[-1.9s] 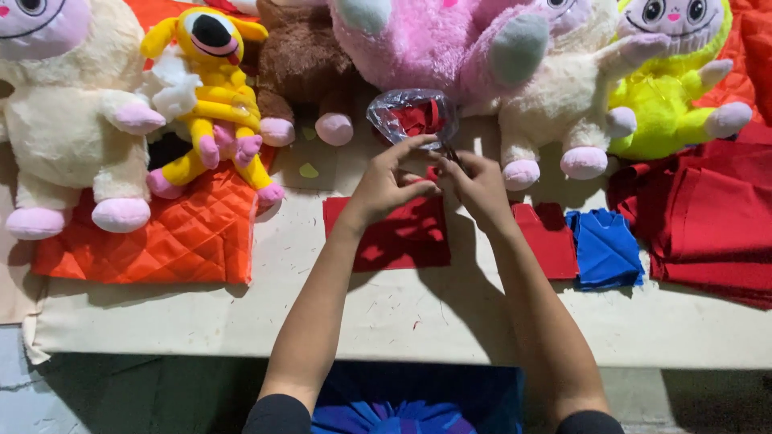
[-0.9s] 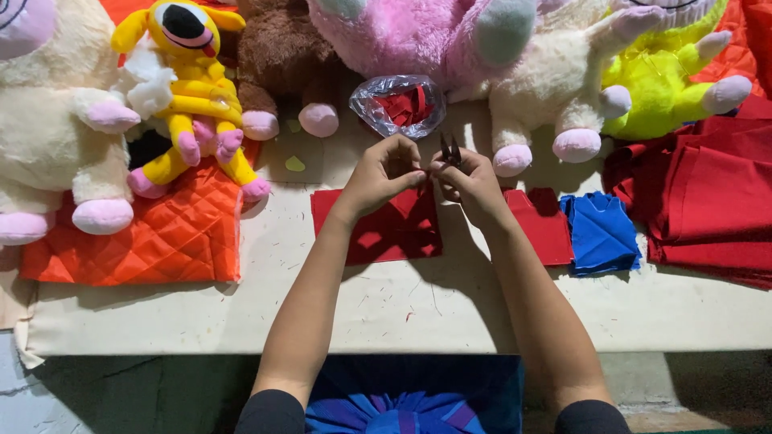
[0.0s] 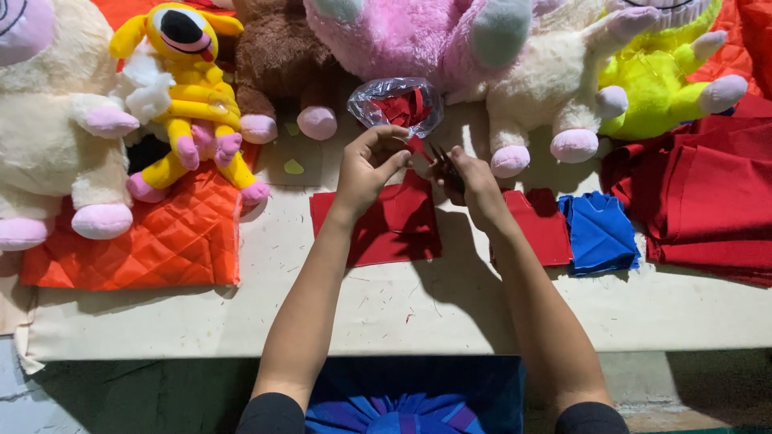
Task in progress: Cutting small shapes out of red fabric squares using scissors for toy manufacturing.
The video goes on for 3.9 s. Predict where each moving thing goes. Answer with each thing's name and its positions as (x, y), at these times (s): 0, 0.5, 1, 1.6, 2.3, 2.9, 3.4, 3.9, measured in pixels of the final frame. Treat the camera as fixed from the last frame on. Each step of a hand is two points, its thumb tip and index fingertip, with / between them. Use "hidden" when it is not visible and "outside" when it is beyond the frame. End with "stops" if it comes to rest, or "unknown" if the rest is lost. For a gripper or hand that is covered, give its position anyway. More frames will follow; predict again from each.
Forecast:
black thread snips: (444, 166) (431, 172) (428, 173) (431, 179) (445, 163) (451, 156) (449, 168) (439, 166)
small red fabric scrap: (415, 145) (417, 145) (422, 171) (417, 170) (412, 149) (415, 103) hidden hidden
red vest-shaped fabric cutout: (408, 205) (408, 205) (408, 205) (408, 205) (408, 205) (408, 205) (408, 205) (411, 188)
left hand: (408, 154)/(407, 133) (411, 154)/(406, 128) (427, 175)/(431, 136) (415, 170)/(418, 146) (411, 155)/(410, 140) (413, 85)/(421, 97) (399, 147)/(399, 139) (389, 166)/(400, 157)
right hand: (454, 142)/(436, 173) (437, 152)/(431, 192) (436, 153)/(429, 188) (435, 155)/(436, 194) (454, 148)/(435, 166) (456, 145)/(441, 163) (429, 170)/(443, 174) (426, 178)/(428, 176)

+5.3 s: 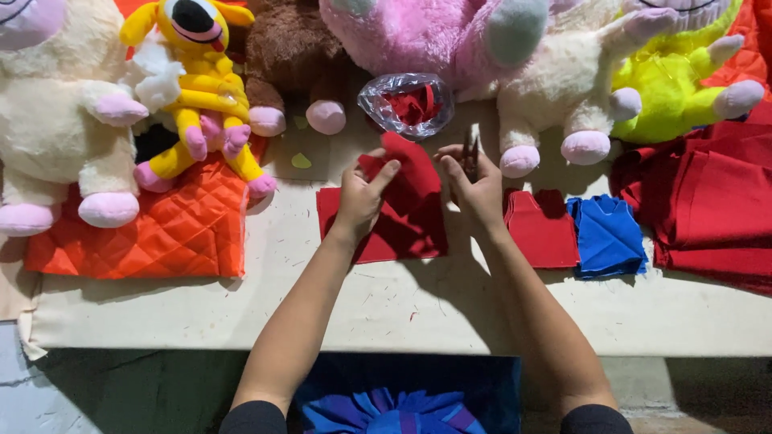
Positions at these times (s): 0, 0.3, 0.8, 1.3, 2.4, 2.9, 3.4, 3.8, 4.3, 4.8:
black thread snips: (470, 157) (459, 163) (450, 170) (473, 160) (470, 172) (460, 165) (536, 158) (584, 209) (575, 218) (570, 219)
red vest-shaped fabric cutout: (404, 172) (418, 180) (412, 187) (429, 165) (443, 156) (411, 175) (487, 175) (543, 226) stops
left hand: (400, 161)/(389, 147) (403, 163)/(404, 164) (408, 165)/(401, 162) (357, 145)/(371, 128) (406, 170)/(402, 145) (414, 171)/(413, 163) (416, 173)/(421, 163) (418, 177)/(423, 169) (419, 178)/(425, 170) (422, 182)/(427, 175)
right hand: (440, 158)/(438, 149) (428, 173)/(437, 164) (419, 180)/(425, 172) (446, 159)/(447, 153) (454, 156)/(457, 152) (440, 159)/(441, 153) (505, 150)/(512, 145) (555, 206)/(561, 210) (550, 215)/(557, 212) (554, 217)/(565, 201)

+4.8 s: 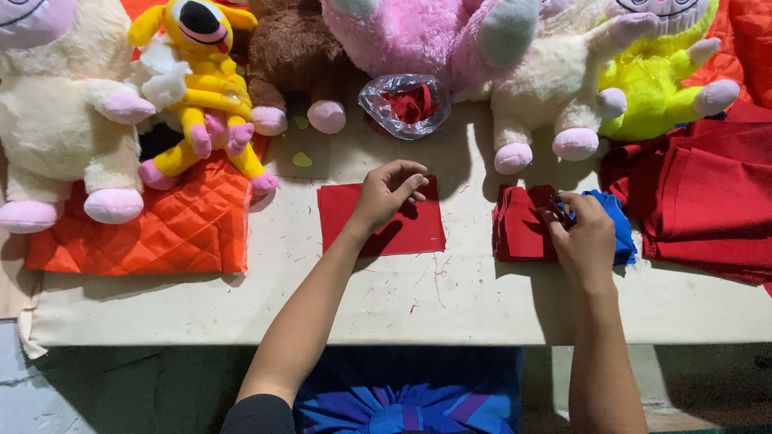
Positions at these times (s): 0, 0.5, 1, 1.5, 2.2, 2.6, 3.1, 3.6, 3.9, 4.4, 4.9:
black thread snips: (562, 213) (533, 218) (452, 196) (434, 181) (443, 183) (426, 184) (431, 186) (450, 178) (460, 175) (489, 174) (469, 171)
red fabric rectangle: (381, 218) (381, 218) (381, 218) (381, 218) (382, 217) (383, 218) (386, 215) (402, 203) (396, 199) stops
left hand: (420, 178)/(424, 171) (418, 177)/(423, 171) (413, 187)/(406, 177) (412, 190)/(408, 174) (405, 185)/(403, 186) (354, 202)/(349, 187) (356, 201)/(361, 192) (373, 186)/(377, 172) (370, 171)/(368, 164) (362, 162)/(360, 138) (352, 159)/(358, 143)
right hand: (546, 212)/(557, 197) (506, 226)/(520, 197) (447, 208)/(447, 184) (435, 191)/(442, 182) (428, 180)/(427, 177) (420, 190)/(428, 177) (427, 188)/(428, 177) (446, 183)/(449, 169) (436, 164)/(419, 163) (482, 155)/(477, 138) (459, 157)/(445, 141)

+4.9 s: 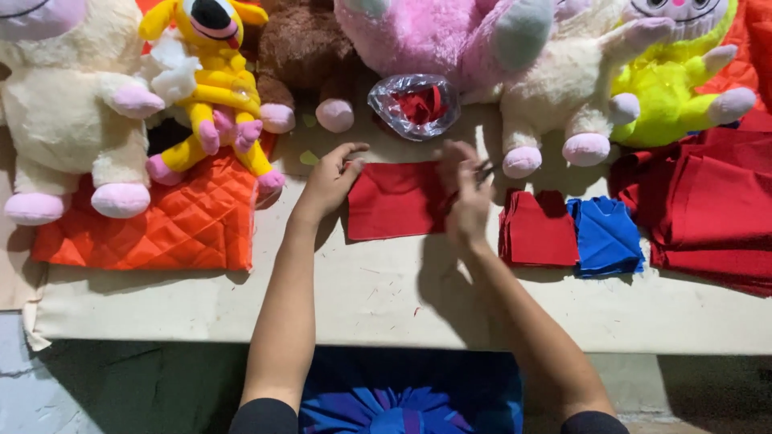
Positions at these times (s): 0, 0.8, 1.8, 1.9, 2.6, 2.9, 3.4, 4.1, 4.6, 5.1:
black thread snips: (480, 175) (384, 193) (404, 211) (461, 184) (471, 172) (474, 177) stops
red fabric rectangle: (404, 200) (404, 200) (404, 200) (404, 200) (381, 201) (391, 204) (405, 202) stops
left hand: (362, 160)/(368, 144) (355, 158)/(355, 141) (357, 160)/(356, 141) (356, 161)/(356, 142) (359, 153)/(373, 134) (347, 161)/(340, 153) (440, 215)/(442, 180) (431, 208)/(421, 171) (409, 190)/(394, 153) (420, 195)/(409, 165)
right hand: (470, 161)/(457, 143) (394, 163)/(382, 157) (390, 165)/(396, 198) (460, 159)/(457, 159) (443, 183)/(436, 170) (445, 174)/(456, 183) (453, 194)/(459, 173) (455, 196)/(460, 173) (451, 199)/(462, 184) (456, 192)/(462, 187)

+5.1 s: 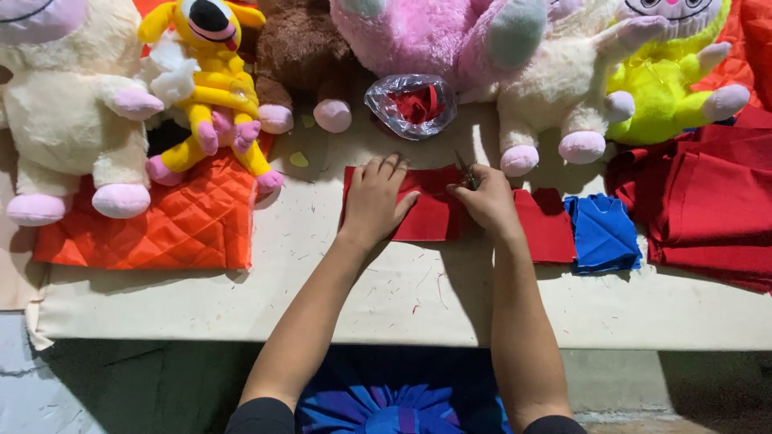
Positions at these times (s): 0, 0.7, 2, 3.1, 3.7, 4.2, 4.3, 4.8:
red fabric rectangle: (403, 204) (395, 222) stops
yellow tailor's chalk: (298, 159) (298, 159) hidden (341, 173) (384, 161) (447, 188) stops
left hand: (418, 195)/(406, 165) (370, 197)/(372, 188) (327, 174)/(320, 170) (326, 177)/(313, 157) (336, 180)/(299, 163) (328, 183)/(309, 167) (331, 181)/(301, 161) (337, 165)/(288, 145)
right hand: (453, 191)/(459, 186) (449, 199)/(457, 204) (446, 187)/(451, 181) (390, 193)/(390, 177) (384, 167)/(394, 163) (442, 188)/(448, 187) (443, 188)/(449, 188) (437, 192)/(442, 190)

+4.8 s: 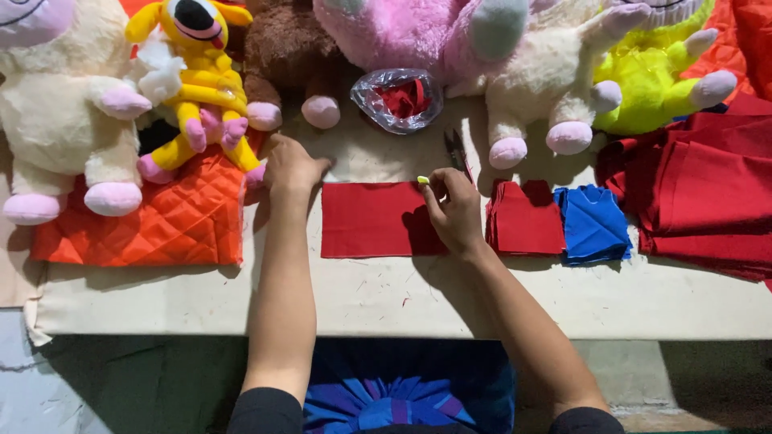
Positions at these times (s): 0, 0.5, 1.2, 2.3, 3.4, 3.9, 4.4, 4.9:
yellow tailor's chalk: (423, 180) (465, 154) (467, 155) (471, 155) (462, 159) (466, 158) (463, 159) (440, 195)
white paper pattern template: hidden (379, 196) (410, 215) stops
left hand: (326, 160)/(277, 142) (373, 189)/(359, 187) (407, 227)/(377, 188) (433, 238)/(433, 211) stops
right hand: (424, 185)/(429, 182) (464, 158)/(470, 156) (467, 157)/(472, 156) (472, 158)/(477, 154) (463, 162)/(468, 157) (466, 160)/(472, 156) (464, 162)/(468, 157) (443, 198)/(442, 189)

